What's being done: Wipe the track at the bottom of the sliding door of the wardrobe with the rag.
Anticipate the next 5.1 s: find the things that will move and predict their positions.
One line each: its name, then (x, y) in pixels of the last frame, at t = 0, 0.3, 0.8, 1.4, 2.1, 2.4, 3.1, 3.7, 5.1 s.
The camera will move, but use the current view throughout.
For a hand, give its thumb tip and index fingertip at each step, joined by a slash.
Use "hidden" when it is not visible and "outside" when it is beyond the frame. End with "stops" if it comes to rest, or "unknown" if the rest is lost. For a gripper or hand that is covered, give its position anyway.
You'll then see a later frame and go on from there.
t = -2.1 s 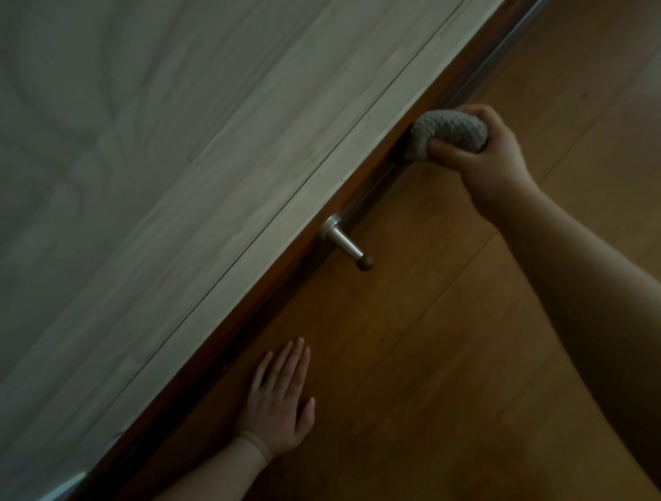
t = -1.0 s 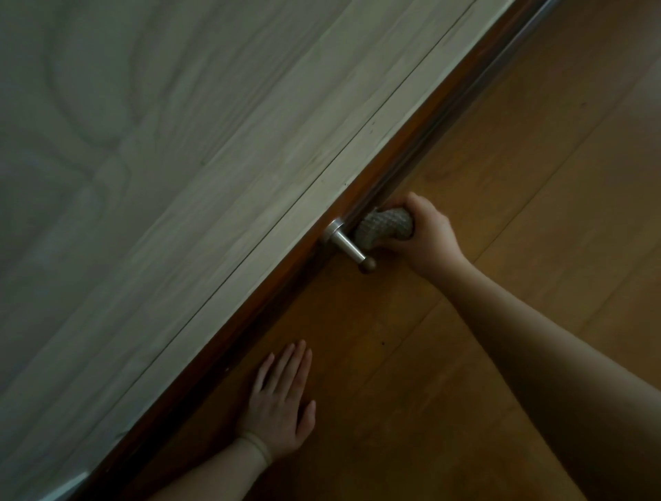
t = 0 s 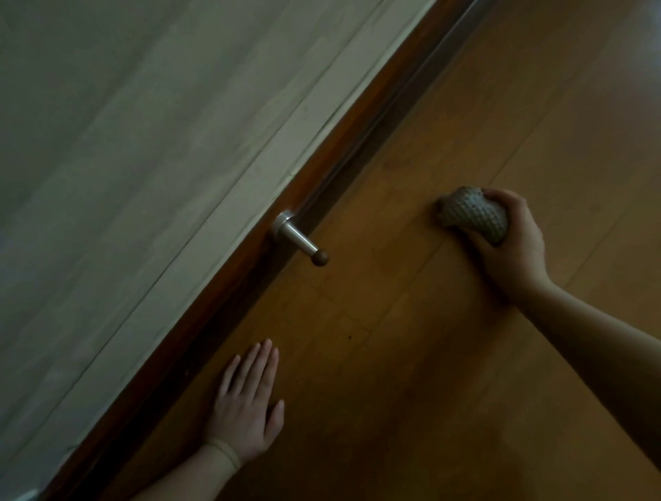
gray textured rag: (473, 212) (467, 215) (467, 211) (462, 214) (456, 213) (459, 211) (405, 148) (459, 84) (482, 48)
left hand: (283, 393)/(274, 345) (291, 389)/(280, 344) (416, 233)/(395, 195) (387, 249)/(379, 198) (389, 242)/(381, 194) (390, 243)/(381, 194) (391, 239)/(382, 193) stops
right hand: (461, 225)/(487, 190) (458, 230)/(484, 194) (461, 228)/(486, 194) (463, 232)/(478, 198) (455, 239)/(471, 191) (457, 236)/(473, 192) (407, 165)/(413, 127) (452, 99)/(462, 65) (475, 67)/(485, 31)

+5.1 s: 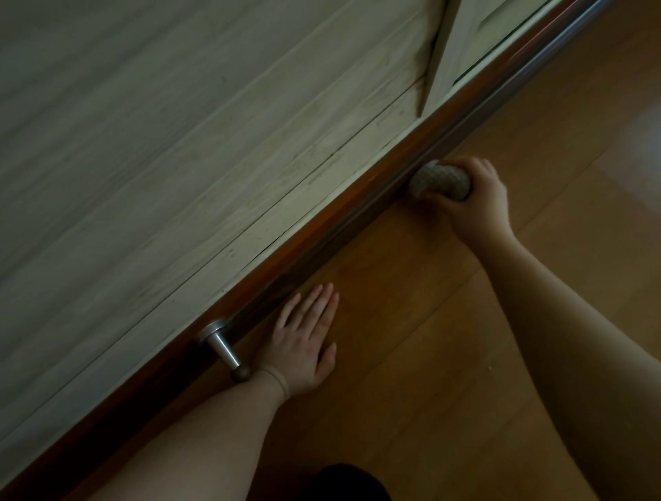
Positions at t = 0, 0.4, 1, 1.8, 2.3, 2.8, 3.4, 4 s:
gray textured rag: (439, 180) (455, 176) (353, 231) (476, 128) (369, 257) (399, 217) (495, 196) (570, 225)
right hand: (431, 195)/(443, 165) (441, 186)/(468, 161) (347, 248)/(358, 215) (464, 140)/(488, 119) (361, 270)/(374, 240) (395, 231)/(402, 202) (476, 210)/(506, 187) (550, 235)/(588, 213)

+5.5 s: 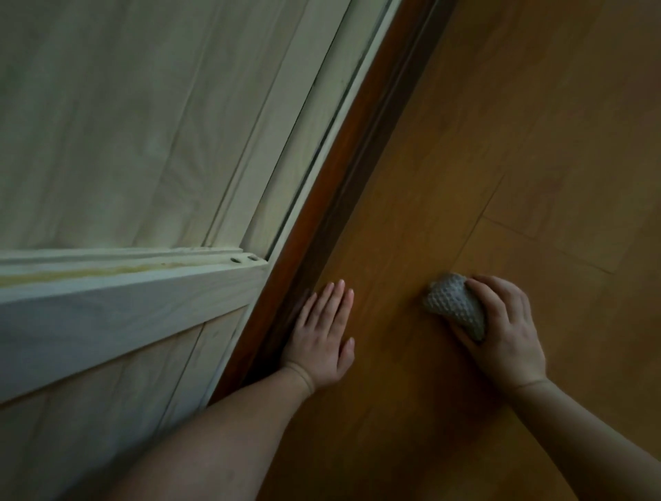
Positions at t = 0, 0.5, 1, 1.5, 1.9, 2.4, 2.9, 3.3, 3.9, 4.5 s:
gray textured rag: (456, 301) (450, 298) (452, 296) (366, 258) (354, 242) (407, 128) (412, 193) (350, 239) (425, 79) (333, 248)
right hand: (451, 320)/(469, 277) (448, 323)/(463, 269) (448, 315)/(462, 275) (364, 273)/(367, 237) (354, 252)/(352, 221) (408, 144)/(407, 107) (403, 210)/(413, 168) (347, 250)/(340, 218) (428, 96)/(427, 55) (330, 263)/(332, 224)

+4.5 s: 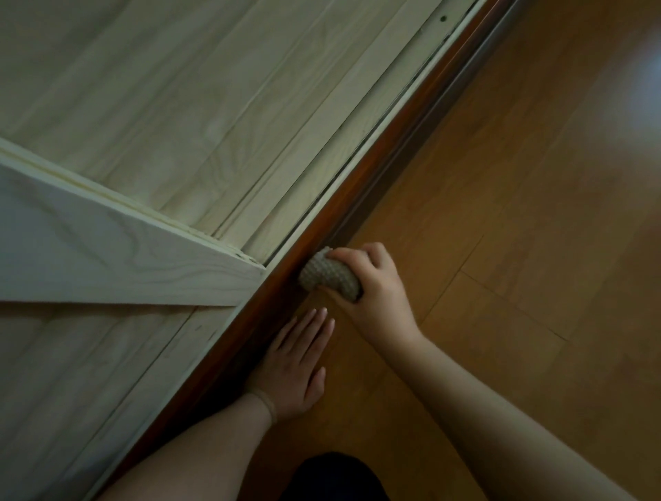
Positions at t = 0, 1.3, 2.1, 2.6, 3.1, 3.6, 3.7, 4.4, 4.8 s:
gray textured rag: (330, 274) (530, 212) (536, 215) (536, 227) (533, 223) (536, 219) (536, 217) (442, 154) (449, 144)
left hand: (323, 366)/(328, 317) (323, 371)/(329, 324) (424, 262)/(420, 221) (421, 240)/(418, 199) (418, 243)/(419, 197) (419, 236)/(418, 194) (418, 237)/(417, 195) (420, 239)/(415, 201) (419, 239)/(416, 200)
right hand: (325, 288)/(334, 251) (515, 220)/(536, 194) (530, 223)/(550, 202) (528, 236)/(551, 209) (528, 235)/(545, 209) (528, 231)/(546, 208) (523, 223)/(543, 204) (438, 160)/(448, 140) (444, 151)/(446, 130)

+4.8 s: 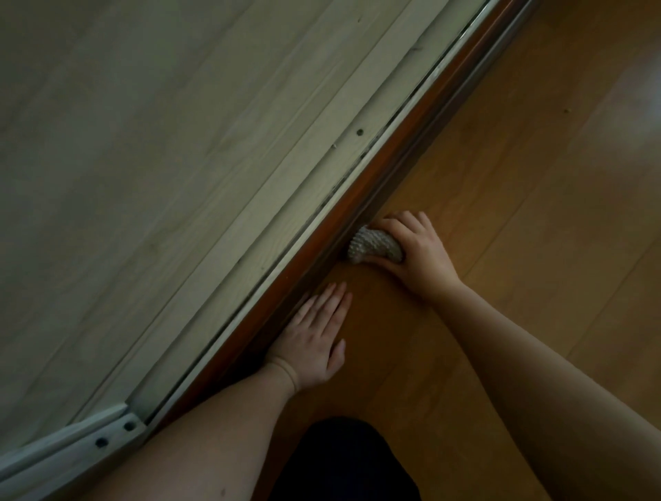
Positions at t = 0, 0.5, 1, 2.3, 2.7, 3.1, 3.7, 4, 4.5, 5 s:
gray textured rag: (374, 245) (462, 131) (414, 213) (476, 103) (423, 184) (351, 238) (495, 54) (526, 35) (501, 209) (497, 204)
left hand: (343, 339)/(345, 293) (345, 338)/(345, 293) (344, 338)/(344, 295) (343, 341)/(343, 293) (344, 335)/(343, 287) (342, 338)/(345, 287) (343, 341)/(343, 293) (340, 340)/(340, 293) (340, 338)/(341, 291) (355, 328)/(342, 294)
right hand: (367, 255)/(374, 226) (455, 144)/(468, 114) (402, 230)/(416, 193) (467, 115)/(482, 95) (408, 200)/(427, 167) (342, 253)/(352, 218) (484, 66)/(500, 44) (517, 41)/(537, 23) (488, 222)/(513, 194) (486, 219)/(513, 191)

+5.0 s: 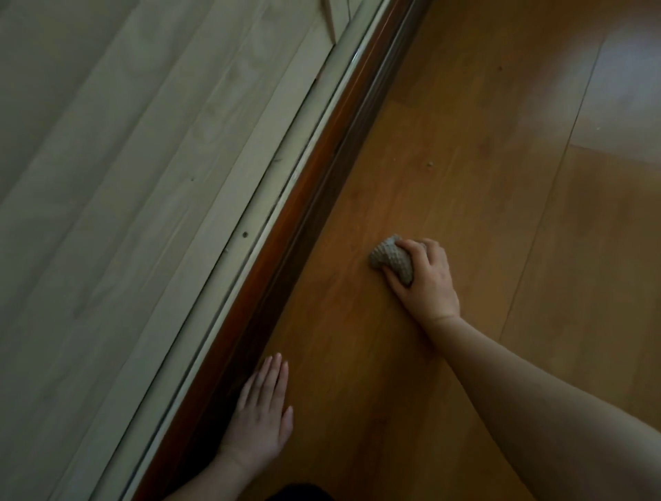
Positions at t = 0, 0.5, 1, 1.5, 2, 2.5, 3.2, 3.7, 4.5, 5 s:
gray textured rag: (391, 257) (390, 259) (390, 261) (387, 270) (385, 276) (384, 263) (344, 258) (315, 278) (363, 176) (324, 273)
left hand: (292, 400)/(282, 367) (309, 186)/(294, 137) (323, 193)/(310, 142) (320, 200)/(313, 145) (316, 199)/(313, 144) (316, 195)/(313, 146) (296, 243)/(287, 195) (283, 285)/(276, 239) stops
right hand: (386, 271)/(401, 243) (385, 275)/(399, 245) (384, 280)/(401, 245) (387, 299)/(400, 249) (390, 318)/(396, 249) (386, 298)/(398, 245) (344, 275)/(349, 241) (318, 287)/(320, 261) (357, 187)/(369, 165) (316, 286)/(323, 258)

